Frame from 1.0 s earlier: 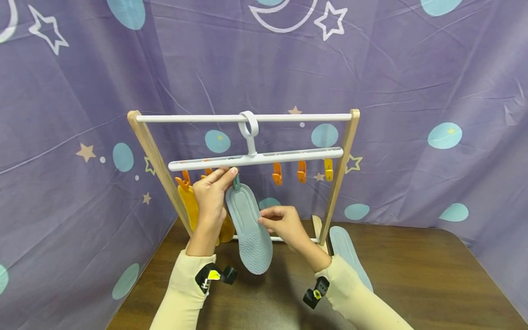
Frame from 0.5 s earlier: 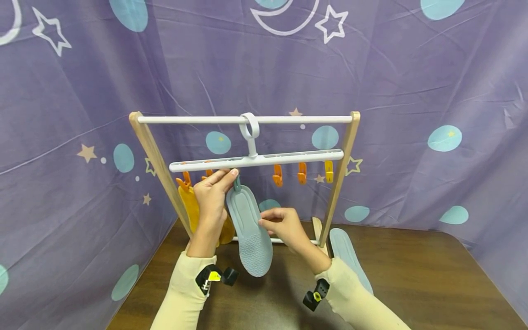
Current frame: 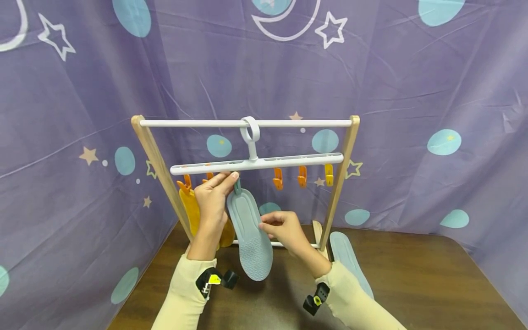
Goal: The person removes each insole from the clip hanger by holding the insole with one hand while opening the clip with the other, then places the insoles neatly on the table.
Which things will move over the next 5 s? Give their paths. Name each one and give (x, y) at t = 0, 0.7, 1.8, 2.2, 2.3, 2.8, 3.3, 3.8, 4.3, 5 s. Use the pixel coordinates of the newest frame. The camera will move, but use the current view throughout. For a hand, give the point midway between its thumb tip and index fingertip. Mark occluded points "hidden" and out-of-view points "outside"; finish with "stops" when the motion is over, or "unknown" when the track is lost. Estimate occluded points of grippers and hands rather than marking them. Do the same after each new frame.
light blue insole: (250, 234) (252, 236) (260, 236) (265, 235) (266, 235) (273, 236) (280, 237) (288, 241) (297, 244) (306, 245)
right hand: (252, 223) (253, 224) (263, 225) (268, 225) (269, 224) (276, 225) (283, 227) (292, 230) (300, 233) (310, 235)

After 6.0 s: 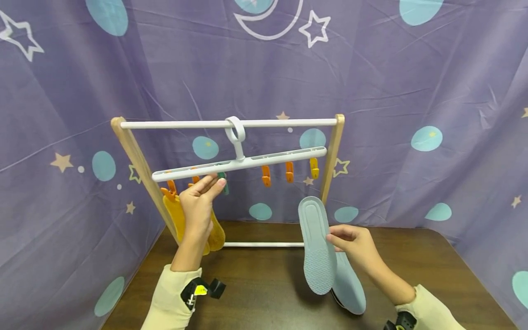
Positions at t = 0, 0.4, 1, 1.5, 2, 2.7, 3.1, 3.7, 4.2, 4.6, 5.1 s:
light blue insole: (318, 245) (322, 243) (337, 237) (346, 234) (348, 239) (346, 247) (346, 252) (344, 257) (343, 261) stops
right hand: (320, 234) (326, 232) (342, 227) (350, 224) (350, 226) (348, 233) (346, 238) (345, 242) (343, 246) stops

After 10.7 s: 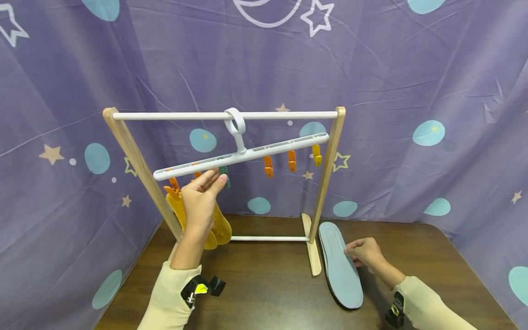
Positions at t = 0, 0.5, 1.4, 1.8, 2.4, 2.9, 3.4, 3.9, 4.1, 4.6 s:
left hand: (216, 172) (216, 171) (217, 173) (217, 173) (218, 173) (216, 174) (210, 177) (195, 180) stops
right hand: (339, 252) (340, 252) (340, 251) (340, 250) (341, 249) (341, 245) (337, 228) (321, 210) (309, 205) (281, 195)

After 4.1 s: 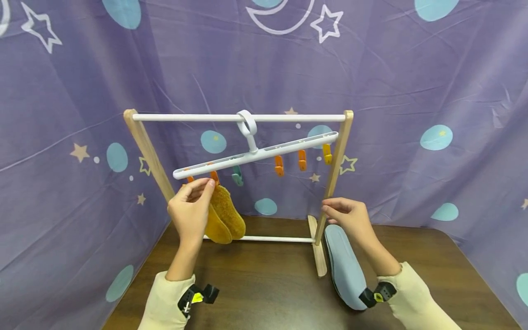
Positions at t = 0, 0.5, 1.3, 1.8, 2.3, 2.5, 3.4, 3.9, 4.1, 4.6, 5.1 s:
fuzzy yellow insole: (229, 213) (229, 213) (229, 213) (229, 213) (228, 212) (228, 212) (233, 224) (228, 226) (226, 226) (222, 222) (223, 220)
right hand: (317, 206) (289, 195) (246, 194) (230, 206) (227, 206) (228, 206) (233, 211) (227, 211) stops

